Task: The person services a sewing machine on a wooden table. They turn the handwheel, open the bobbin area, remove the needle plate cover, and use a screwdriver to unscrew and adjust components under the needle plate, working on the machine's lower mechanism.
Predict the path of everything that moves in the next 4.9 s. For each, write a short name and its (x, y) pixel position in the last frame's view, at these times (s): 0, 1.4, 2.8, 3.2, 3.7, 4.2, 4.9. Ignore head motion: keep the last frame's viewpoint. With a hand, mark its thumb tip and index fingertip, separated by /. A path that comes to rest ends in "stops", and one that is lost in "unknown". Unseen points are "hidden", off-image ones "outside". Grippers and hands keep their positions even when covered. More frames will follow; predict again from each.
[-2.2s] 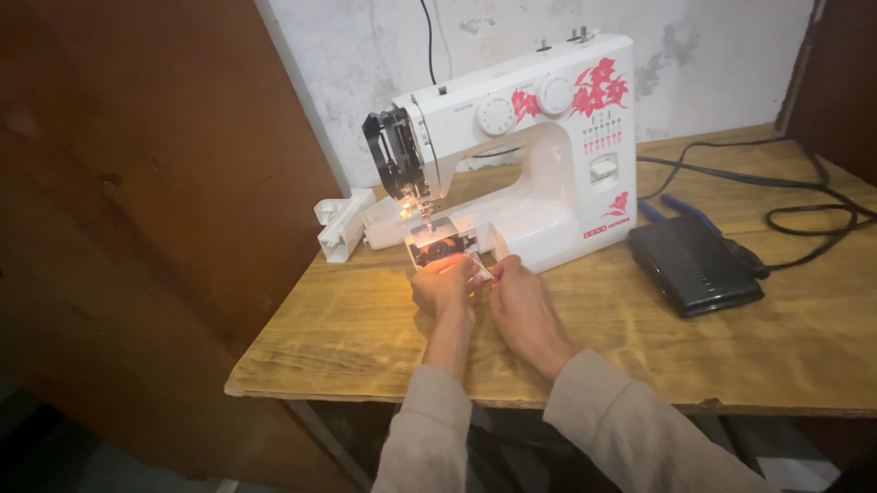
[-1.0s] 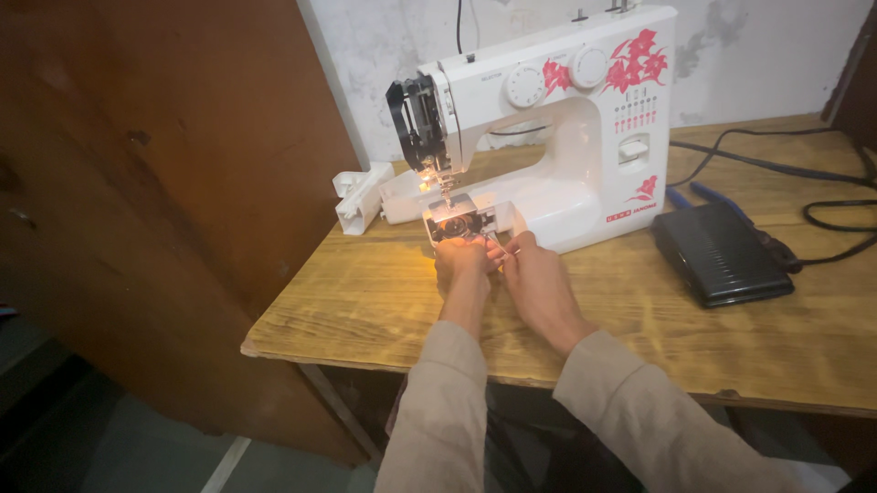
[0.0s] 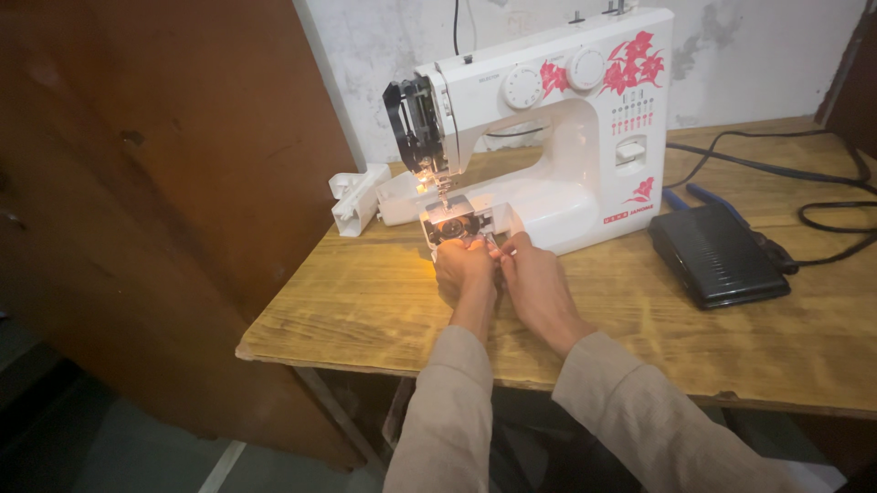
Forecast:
right hand: (506, 255)/(509, 251) (500, 251)/(502, 247) (505, 270)/(523, 265) (518, 260)/(517, 267) stops

